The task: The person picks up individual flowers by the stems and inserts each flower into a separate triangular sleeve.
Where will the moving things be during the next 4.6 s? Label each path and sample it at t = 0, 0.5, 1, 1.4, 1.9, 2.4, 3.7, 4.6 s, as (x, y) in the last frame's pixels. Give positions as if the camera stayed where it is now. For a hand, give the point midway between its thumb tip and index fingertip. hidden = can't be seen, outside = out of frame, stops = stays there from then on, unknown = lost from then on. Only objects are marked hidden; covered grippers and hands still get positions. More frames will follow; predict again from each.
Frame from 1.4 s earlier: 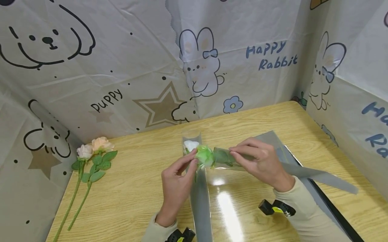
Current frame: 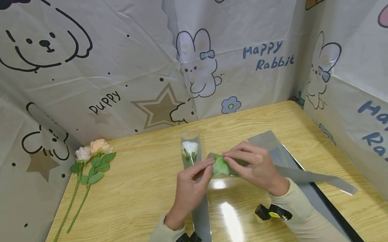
green rose: (228, 167) (231, 172) (231, 167) (230, 158) (214, 126) (219, 127) (210, 149) (210, 148)
gray triangular flower sleeve: (281, 173) (282, 173) (280, 173) (251, 173) (209, 179) (220, 172) (213, 183) (214, 187)
left hand: (209, 163) (213, 164) (203, 159) (200, 152) (227, 160) (216, 166) (200, 163) (202, 164)
right hand: (219, 157) (217, 159) (221, 155) (221, 144) (218, 94) (223, 102) (214, 143) (234, 139)

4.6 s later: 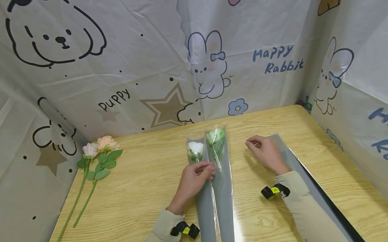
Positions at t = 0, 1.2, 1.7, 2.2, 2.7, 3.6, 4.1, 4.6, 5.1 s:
gray triangular flower sleeve: (305, 180) (277, 162) (273, 155) (324, 194) (311, 184) (283, 185) (281, 185) (281, 182) (282, 180)
left hand: (209, 164) (196, 157) (197, 158) (197, 158) (202, 161) (214, 167) (214, 170) (214, 171) (211, 168)
right hand: (240, 141) (264, 142) (261, 146) (254, 139) (239, 145) (216, 171) (214, 169) (213, 171) (216, 168)

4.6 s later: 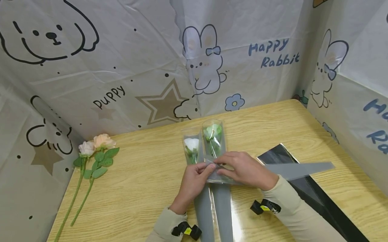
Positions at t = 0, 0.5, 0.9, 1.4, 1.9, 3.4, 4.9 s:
gray triangular flower sleeve: (275, 171) (275, 169) (271, 163) (270, 160) (275, 164) (283, 169) (287, 170)
peach rose: (101, 160) (101, 160) (101, 160) (101, 160) (101, 160) (105, 155) (109, 157)
left hand: (211, 166) (208, 164) (207, 161) (205, 160) (193, 153) (100, 152) (103, 156)
right hand: (210, 166) (213, 163) (216, 161) (216, 158) (218, 157) (220, 155) (222, 154)

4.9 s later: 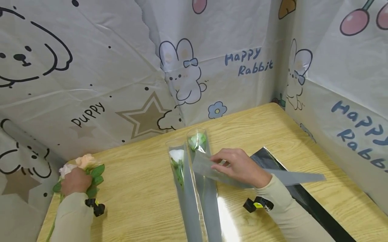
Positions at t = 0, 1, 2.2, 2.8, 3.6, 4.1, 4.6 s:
peach rose: (92, 176) (90, 172) (119, 156) (118, 149) (147, 152) (165, 157) (176, 159)
left hand: (86, 176) (87, 158) (107, 146) (103, 140) (133, 145) (149, 148) (159, 149)

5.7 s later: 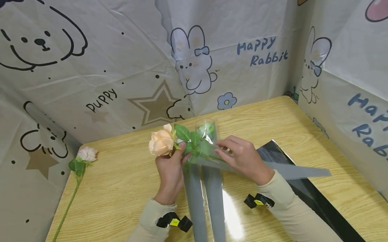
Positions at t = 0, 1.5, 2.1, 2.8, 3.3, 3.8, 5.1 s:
gray triangular flower sleeve: (271, 168) (275, 179) (278, 177) (278, 175) (276, 177) (276, 179) (253, 184)
peach rose: (192, 145) (202, 146) (202, 145) (202, 147) (203, 148) (205, 150) (211, 158)
left hand: (177, 139) (189, 142) (189, 148) (190, 150) (189, 148) (192, 149) (201, 156)

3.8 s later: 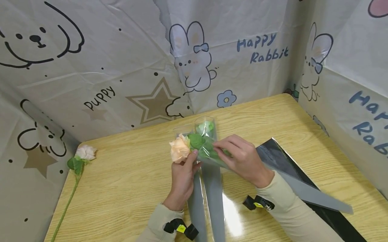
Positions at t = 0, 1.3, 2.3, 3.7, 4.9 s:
gray triangular flower sleeve: (276, 177) (252, 183) (251, 167) (248, 165) (280, 178)
peach rose: (204, 149) (210, 156) (210, 149) (214, 147) (226, 159)
left hand: (191, 147) (201, 154) (201, 154) (180, 146) (202, 153)
right hand: (210, 147) (213, 141) (220, 139) (219, 140) (213, 143)

